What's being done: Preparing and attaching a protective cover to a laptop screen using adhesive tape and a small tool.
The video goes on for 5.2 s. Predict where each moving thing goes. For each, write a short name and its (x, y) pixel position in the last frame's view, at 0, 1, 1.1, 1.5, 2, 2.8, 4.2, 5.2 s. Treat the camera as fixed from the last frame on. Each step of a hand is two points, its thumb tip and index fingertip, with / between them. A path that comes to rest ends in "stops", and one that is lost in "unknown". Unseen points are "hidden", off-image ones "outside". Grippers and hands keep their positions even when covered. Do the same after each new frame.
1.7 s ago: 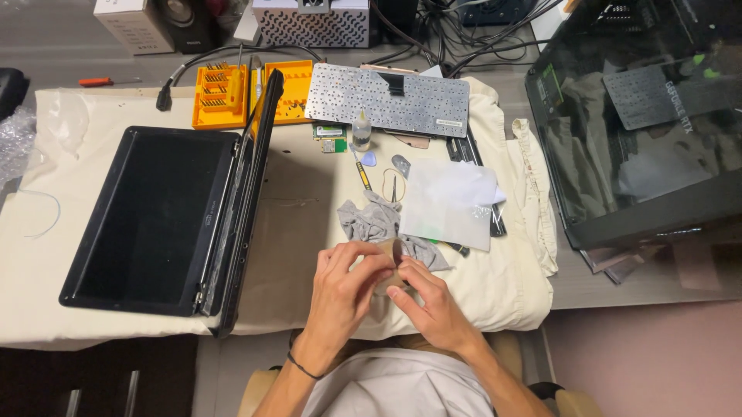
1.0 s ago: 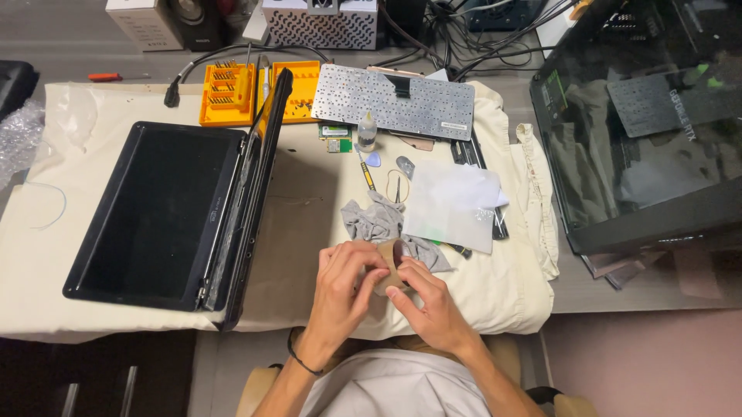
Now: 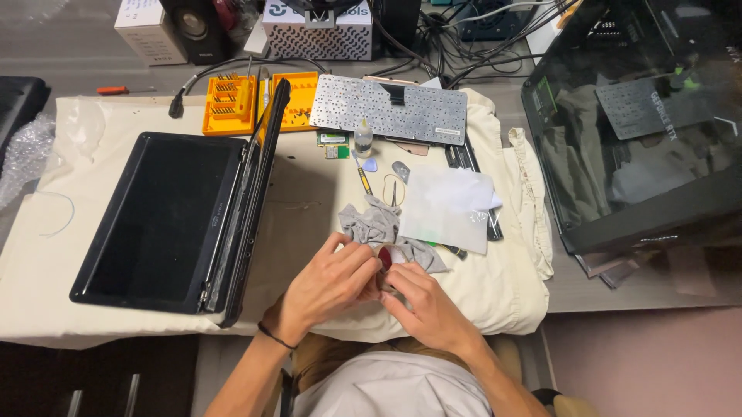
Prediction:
brown packing tape roll: (381, 265) (388, 267) (388, 267) (390, 268) (389, 268) (395, 270) (400, 269) (385, 278)
small green scraper: (429, 242) (429, 242) (429, 242) (429, 242) (429, 242) (424, 238) (401, 306) (346, 212)
left hand: (385, 273)/(363, 275) (369, 276)/(371, 284) (374, 278)/(373, 285) (378, 280)/(379, 257) (360, 277)/(376, 276) (381, 268)/(378, 268) (363, 281)/(391, 264) (379, 252)/(369, 259)
right hand: (382, 294)/(392, 297) (389, 296)/(402, 302) (389, 294)/(400, 300) (390, 291)/(401, 292) (390, 286)/(402, 289) (440, 250)/(433, 236) (415, 313)/(407, 302) (380, 293)/(397, 291)

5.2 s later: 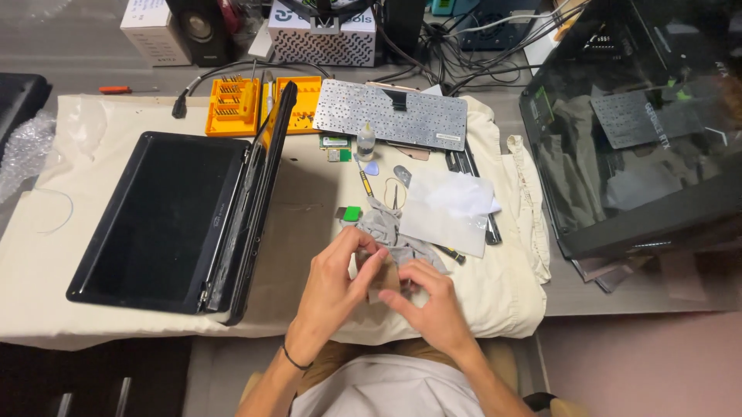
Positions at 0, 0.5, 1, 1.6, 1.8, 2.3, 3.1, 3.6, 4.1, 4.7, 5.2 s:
brown packing tape roll: (385, 278) (389, 281) (380, 285) (380, 268) (379, 267) (379, 268) (382, 269) (384, 269) (371, 266) stops
creased white protective sheet: (445, 213) (445, 213) (445, 213) (445, 213) (445, 213) (445, 213) (445, 208) (447, 206) (471, 199) (490, 201) (472, 190)
clear piece of adhesive tape: hidden hidden (367, 241) (405, 200) (408, 194) (407, 195) (409, 199) (407, 189) (444, 189) (474, 190) (453, 184)
left hand: (380, 252)/(370, 259) (383, 255)/(371, 264) (360, 229)/(356, 238) (404, 196)/(398, 197) (407, 187)/(403, 190) (405, 188)/(399, 192) (409, 201)/(397, 196) (408, 189)/(397, 192) (440, 189)/(434, 187) (471, 195)/(471, 183) (451, 189)/(448, 176)
right hand: (379, 293)/(396, 292) (384, 305)/(407, 311) (370, 313)/(390, 316) (379, 294)/(389, 284) (382, 293)/(394, 282) (381, 292)/(394, 283) (383, 292)/(394, 283) (387, 292)/(401, 276) (479, 249)/(478, 248) (487, 237)/(507, 229) (484, 227)/(502, 209)

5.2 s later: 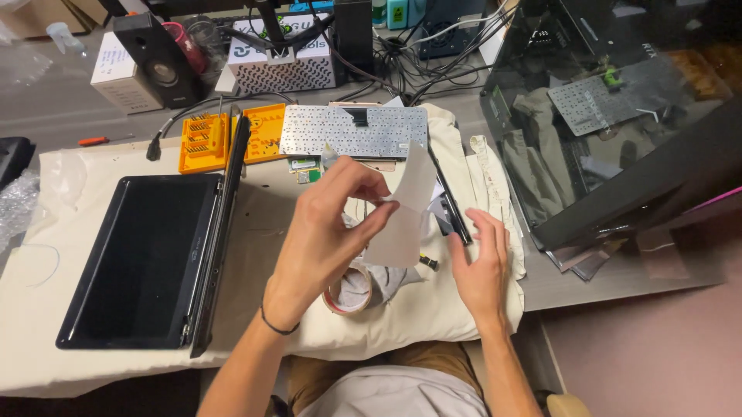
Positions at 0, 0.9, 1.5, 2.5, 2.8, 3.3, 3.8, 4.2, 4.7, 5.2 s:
creased white protective sheet: (403, 208) (230, 258) (77, 254) (141, 260) (143, 252) (150, 252) (149, 253) stops
clear piece of adhesive tape: (393, 203) (127, 285) outside (77, 317) (86, 307) (90, 299) (94, 303) (102, 306) (113, 310) (113, 310)
left hand: (393, 207)/(386, 196) (198, 256)/(160, 251) outside (126, 309)/(110, 314) (134, 301)/(109, 300) (139, 294)/(113, 290) (141, 293)/(118, 302) (148, 304)/(154, 288) (136, 330)/(144, 305) (125, 292)/(134, 277)
right hand: (453, 234)/(467, 214) (357, 252)/(345, 222) (192, 205)/(195, 193) (157, 216)/(159, 213) (154, 212)/(156, 208) (163, 214)/(164, 209) (158, 212)/(167, 202) (143, 226)/(145, 229) (149, 195)/(153, 198) (166, 190)/(156, 177)

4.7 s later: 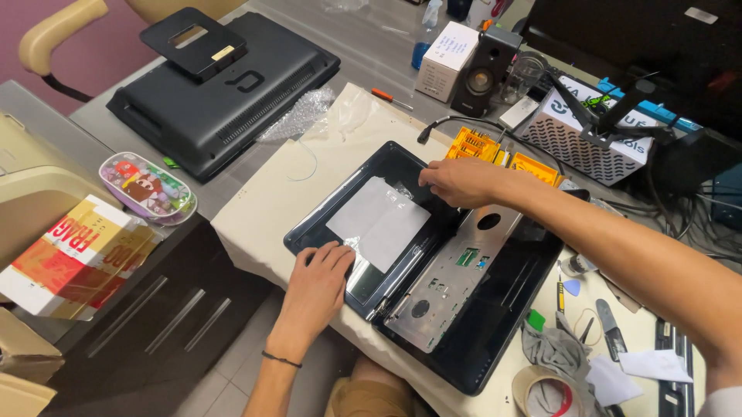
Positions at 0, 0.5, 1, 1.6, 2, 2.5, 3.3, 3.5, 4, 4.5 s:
creased white protective sheet: (378, 224) (378, 224) (378, 224) (378, 224) (378, 224) (378, 224) (378, 224) (383, 220) (387, 204) (396, 155)
black laptop without keyboard: (423, 264) (423, 264) (423, 264) (423, 264) (423, 264) (423, 264) (423, 255) (436, 260) (434, 260) (403, 227)
clear piece of adhesive tape: (355, 261) (355, 261) (355, 261) (355, 261) (355, 261) (355, 261) (355, 261) (365, 254) (365, 240) hidden
left hand: (339, 277)/(354, 261) (355, 244)/(365, 235) (405, 213)/(401, 184) (380, 252)/(386, 231) (378, 277)/(385, 262) (327, 232)/(305, 212) (305, 225)/(284, 235) (301, 220)/(288, 227) (287, 205)/(306, 192) (298, 98)/(315, 118)
right hand: (434, 188)/(426, 187) (559, 252)/(561, 235) outside/(693, 407) outside outside (578, 366)/(580, 351) (552, 287)/(538, 279) (543, 279)/(522, 295) (544, 303)/(531, 289) (434, 323)/(415, 317)

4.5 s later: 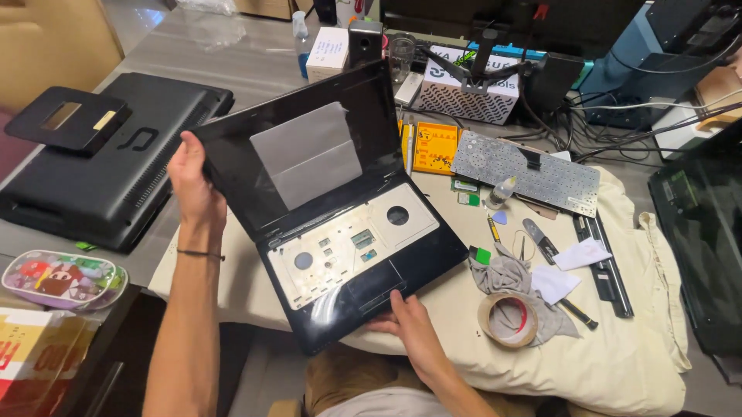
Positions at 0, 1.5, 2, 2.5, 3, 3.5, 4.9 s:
brown packing tape roll: (508, 319) (539, 268) (551, 271) (543, 270) stops
creased white protective sheet: (306, 155) (313, 154) (315, 150) (322, 151) (319, 149) (321, 150) (321, 155)
black laptop without keyboard: (330, 214) (340, 208) (339, 210) (342, 208) (336, 202) stops
crumpled gray cloth: (508, 280) (520, 257) (512, 250) stops
left hand: (187, 132)/(213, 146) (272, 255)/(258, 233) (278, 250)/(263, 239) (301, 257)/(275, 241) (292, 254)/(272, 239) (271, 260)/(266, 245) (280, 253)/(257, 241)
right hand: (394, 290)/(379, 293) (498, 276)/(515, 248) (510, 267)/(496, 257) (411, 273)/(419, 240) (409, 271)/(409, 245) (411, 267)/(410, 246) (413, 265)/(410, 248)

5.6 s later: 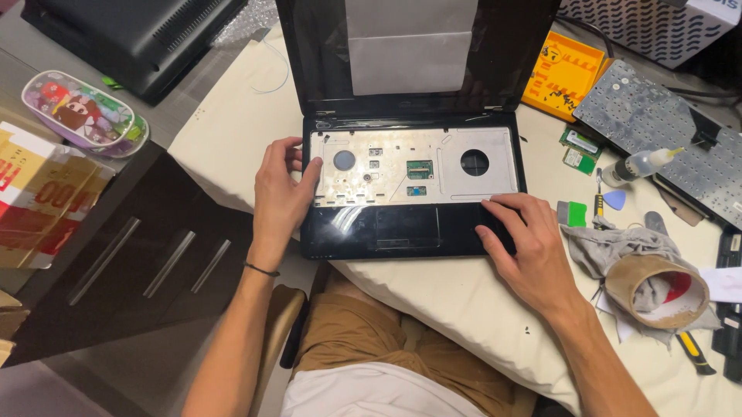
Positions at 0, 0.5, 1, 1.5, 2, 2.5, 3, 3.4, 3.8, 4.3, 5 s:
small green scraper: (572, 213) (572, 213) (572, 213) (572, 213) (572, 213) (572, 213) (572, 213) (572, 213) (572, 213) (567, 214) (554, 241)
left hand: (318, 161)/(298, 140) (340, 167)/(322, 132) (370, 198)/(337, 140) (318, 185)/(306, 141) (297, 186)/(305, 139) (335, 220)/(336, 182) (359, 261)/(360, 214) (355, 257)/(347, 225) (351, 264)/(339, 229) (354, 265)/(340, 227) (334, 258)/(335, 224)
right hand: (478, 227)/(483, 207) (475, 230)/(502, 189) (470, 239)/(504, 185) (468, 265)/(496, 186) (467, 265)/(491, 199) (468, 261)/(493, 201) (463, 259)/(486, 202) (430, 310)/(442, 272) (569, 309)/(555, 287) (577, 230)/(575, 210) (552, 238)/(552, 230)

